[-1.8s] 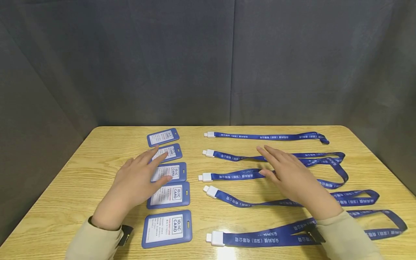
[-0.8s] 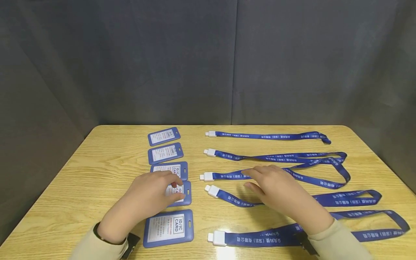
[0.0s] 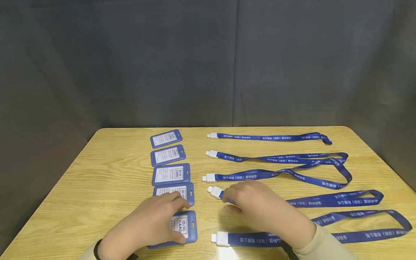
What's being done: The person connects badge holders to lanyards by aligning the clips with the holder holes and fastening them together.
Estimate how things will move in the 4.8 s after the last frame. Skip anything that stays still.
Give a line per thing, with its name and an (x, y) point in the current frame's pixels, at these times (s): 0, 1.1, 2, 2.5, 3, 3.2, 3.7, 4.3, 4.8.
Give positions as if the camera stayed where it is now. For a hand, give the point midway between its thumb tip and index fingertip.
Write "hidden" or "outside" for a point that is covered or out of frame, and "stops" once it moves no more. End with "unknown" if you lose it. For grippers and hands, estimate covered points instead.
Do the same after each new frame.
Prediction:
blue ID badge holder: (176, 227) (181, 226) (186, 225) stops
blue lanyard with white clip: (322, 228) (308, 228) (305, 225) (306, 225) (305, 225) (306, 221) (304, 217) stops
right hand: (225, 203) (223, 220) (214, 218) (216, 218) (214, 218) stops

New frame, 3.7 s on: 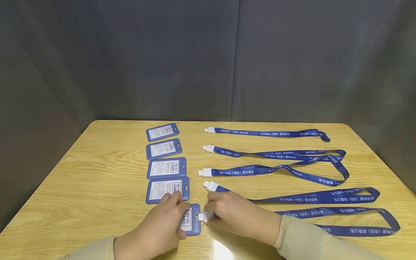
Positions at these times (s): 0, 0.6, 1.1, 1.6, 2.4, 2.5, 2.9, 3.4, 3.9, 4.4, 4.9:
blue ID badge holder: (183, 220) (183, 221) (184, 221) (187, 222) (173, 225) stops
left hand: (190, 217) (189, 217) (191, 217) (190, 217) (193, 200) (194, 193) (187, 179) (183, 182) (178, 187) stops
right hand: (208, 214) (208, 214) (207, 214) (208, 213) (204, 211) (205, 209) (210, 195) (220, 188) (222, 187) (221, 187) (217, 189)

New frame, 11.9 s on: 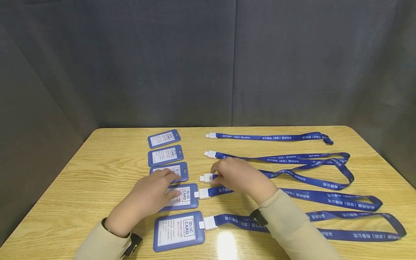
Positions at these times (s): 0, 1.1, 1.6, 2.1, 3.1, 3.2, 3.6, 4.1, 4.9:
blue lanyard with white clip: (279, 173) (279, 173) (279, 173) (279, 173) (278, 172) (278, 172) (277, 173) (273, 171) (270, 167)
left hand: (183, 182) (181, 168) (184, 167) (182, 169) stops
right hand: (212, 177) (222, 168) (224, 169) (219, 173) (210, 177) (210, 178) (209, 175) (205, 170) (199, 169)

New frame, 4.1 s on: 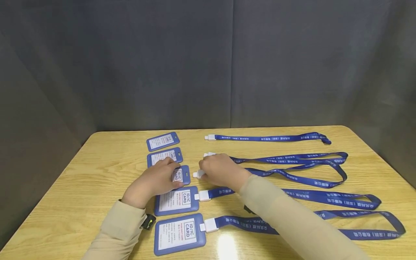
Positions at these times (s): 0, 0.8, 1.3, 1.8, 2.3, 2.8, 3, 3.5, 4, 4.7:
blue lanyard with white clip: (273, 171) (269, 168) (269, 167) stops
right hand: (204, 172) (199, 171) (198, 170) (200, 171) (197, 173) (196, 174) (195, 173) (196, 172) (196, 173) (201, 170)

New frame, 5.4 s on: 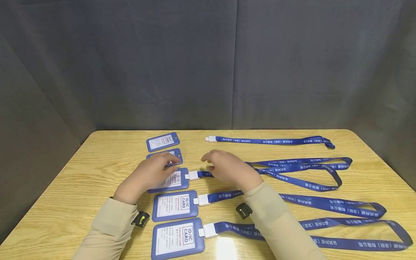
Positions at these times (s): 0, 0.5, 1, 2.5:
left hand: (182, 163) (173, 160) (167, 161) (180, 156)
right hand: (206, 163) (213, 158) (217, 155) (208, 157)

